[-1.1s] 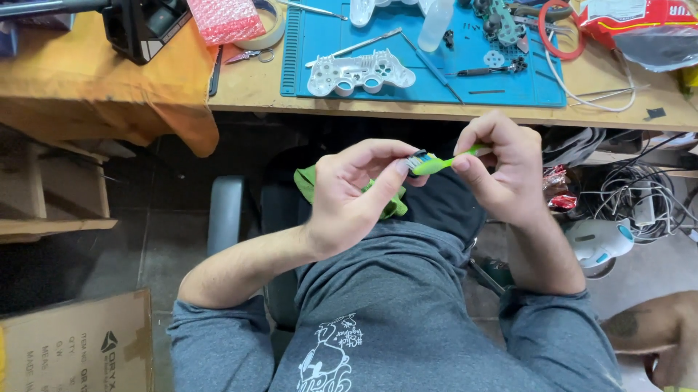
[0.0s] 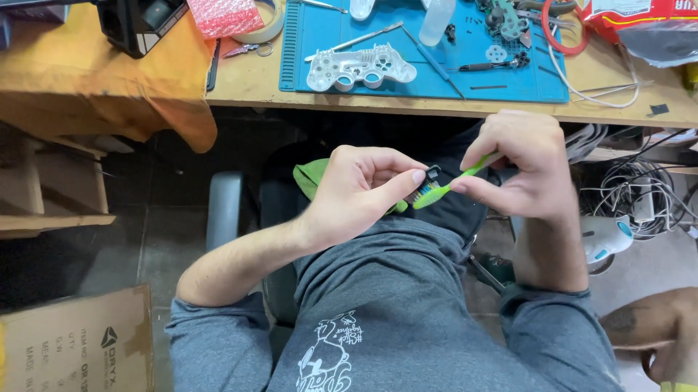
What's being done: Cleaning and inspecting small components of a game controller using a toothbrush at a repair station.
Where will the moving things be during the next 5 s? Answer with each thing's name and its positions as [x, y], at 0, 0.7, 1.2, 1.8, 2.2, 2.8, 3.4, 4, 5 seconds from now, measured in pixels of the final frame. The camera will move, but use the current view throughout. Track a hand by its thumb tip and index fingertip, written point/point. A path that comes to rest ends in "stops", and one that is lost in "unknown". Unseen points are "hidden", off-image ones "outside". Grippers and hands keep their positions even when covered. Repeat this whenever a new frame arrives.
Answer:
green toothbrush: [458, 181] [466, 160] [466, 147] [446, 171] [449, 168] [473, 152] [469, 169] [479, 169] [586, 50]
small black plastic controller part: [430, 174] [429, 152] [421, 150] [424, 165] [428, 161] [426, 157] [426, 168] [432, 183] [402, 166]
left hand: [422, 174]/[430, 173] [417, 174]/[431, 146] [416, 174]/[423, 141] [394, 177]/[417, 138] [404, 174]/[419, 142] [420, 178]/[429, 148] [425, 195]/[438, 156] [421, 185]/[440, 169] [394, 162]/[405, 164]
right hand: [450, 179]/[471, 171] [463, 154]/[483, 152] [467, 144]/[485, 143] [437, 172]/[460, 165] [446, 168]/[471, 159] [469, 151]/[489, 145] [470, 170]/[486, 157] [475, 173]/[496, 156] [595, 58]/[594, 54]

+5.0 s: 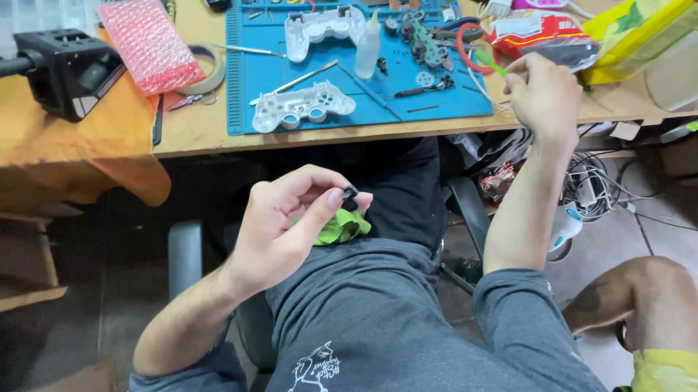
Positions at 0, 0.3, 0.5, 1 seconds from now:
small black plastic controller part: [349, 197] [349, 192] [362, 195] [347, 144]
left hand: [341, 194]/[351, 194] [340, 191]/[348, 193] [350, 192]/[359, 189] [340, 141]/[348, 140]
right hand: [508, 76]/[506, 73] [516, 69]/[515, 61] [502, 47]/[505, 45] outside

